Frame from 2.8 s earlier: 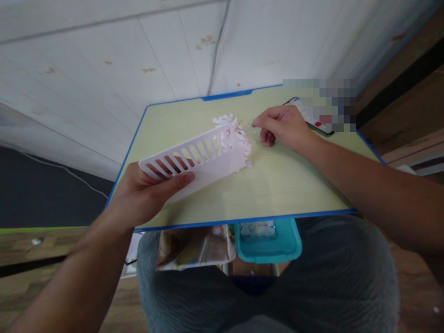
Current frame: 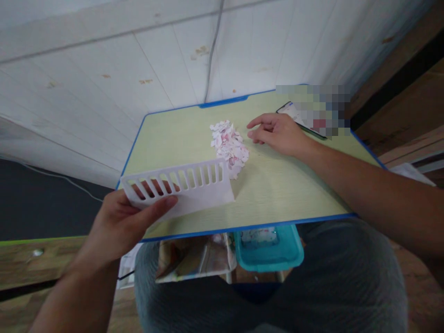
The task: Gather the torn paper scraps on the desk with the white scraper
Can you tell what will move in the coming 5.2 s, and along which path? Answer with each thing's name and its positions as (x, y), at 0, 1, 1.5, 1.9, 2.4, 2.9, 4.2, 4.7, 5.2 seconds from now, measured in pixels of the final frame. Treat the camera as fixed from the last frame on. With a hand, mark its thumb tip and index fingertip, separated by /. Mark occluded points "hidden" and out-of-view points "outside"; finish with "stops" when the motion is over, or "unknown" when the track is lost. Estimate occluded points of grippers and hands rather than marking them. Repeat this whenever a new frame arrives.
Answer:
white slotted plastic scraper: (180, 189) (194, 200) (179, 167) (173, 163) (177, 167) (188, 197) (162, 173) (165, 171) (175, 185)
left hand: (180, 197)/(174, 190) (189, 208)/(180, 197) (178, 180)/(170, 175) (173, 173)/(166, 168) (175, 178)/(168, 174) (182, 204)/(172, 196) (163, 184)/(154, 178) (166, 182)/(157, 176) (174, 195)/(167, 186)

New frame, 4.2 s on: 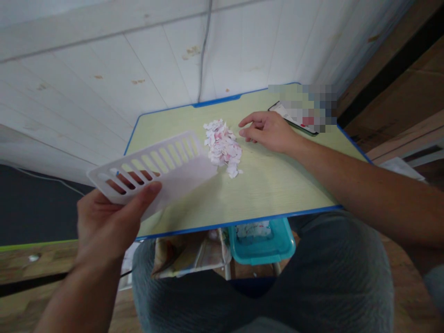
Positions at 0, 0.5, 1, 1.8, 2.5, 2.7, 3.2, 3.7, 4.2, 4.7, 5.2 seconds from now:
white slotted plastic scraper: (156, 172) (159, 170) (169, 183) (202, 202) (186, 172) (194, 170) (202, 178) (211, 197) (197, 193) (165, 163) (167, 162)
left hand: (157, 183)/(148, 177) (160, 181)/(151, 176) (168, 194)/(161, 185) (200, 213)/(190, 207) (188, 183)/(176, 181) (197, 179)/(187, 178) (204, 190)/(193, 188) (206, 207)/(197, 204) (192, 201)/(181, 198) (167, 173)/(157, 173) (167, 169)/(156, 168)

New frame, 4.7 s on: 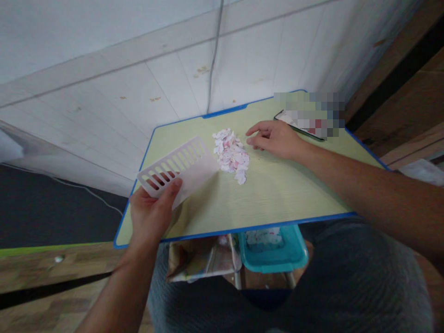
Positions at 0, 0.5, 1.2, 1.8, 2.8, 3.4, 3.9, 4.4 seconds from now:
white slotted plastic scraper: (179, 171) (181, 170) (174, 148) (176, 151) (202, 203) (204, 201) (181, 171) hidden
left hand: (181, 180)/(172, 180) (181, 176)/(171, 176) (177, 153)/(170, 155) (176, 158)/(170, 158) (199, 213)/(191, 208) (200, 209)/(192, 204) (189, 181)/(179, 182) unknown

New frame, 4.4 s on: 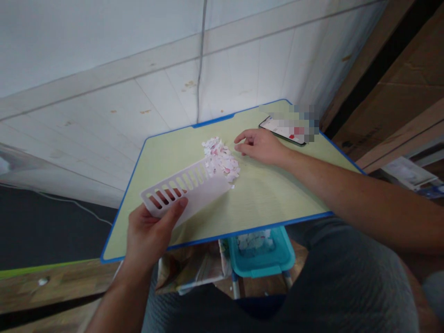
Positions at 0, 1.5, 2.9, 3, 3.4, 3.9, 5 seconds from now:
white slotted plastic scraper: hidden (209, 210) (196, 171) (197, 172) (180, 175) (194, 183) (181, 174)
right hand: (235, 148)/(234, 146) (254, 161)/(250, 155) (266, 176)/(262, 173) stops

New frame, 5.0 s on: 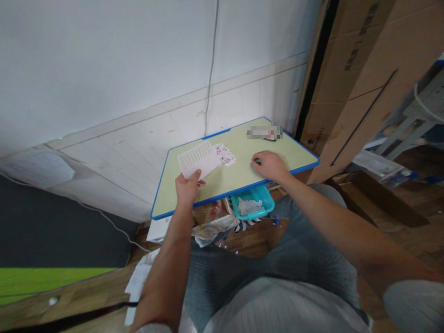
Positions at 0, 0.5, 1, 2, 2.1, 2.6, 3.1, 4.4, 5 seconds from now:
white slotted plastic scraper: (199, 160) (203, 162) (207, 161) (199, 168) (196, 167) (191, 170) (190, 171) (182, 144) (198, 167)
left hand: (201, 170)/(199, 171) (205, 169)/(202, 171) (207, 169)/(204, 170) (199, 176)/(197, 181) (198, 177)/(197, 183) (193, 178)/(190, 186) (194, 179)/(193, 188) (180, 153)/(180, 160) (198, 173)/(196, 180)

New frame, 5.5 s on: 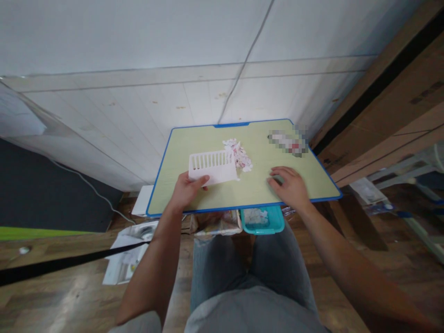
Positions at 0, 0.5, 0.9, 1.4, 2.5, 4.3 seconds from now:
white slotted plastic scraper: (212, 168) (211, 166) (215, 167) (212, 167) (222, 179) hidden
left hand: (212, 178)/(207, 178) (214, 177)/(207, 183) (216, 178)/(211, 182) (211, 179)/(208, 184) (221, 191)/(215, 200) unknown

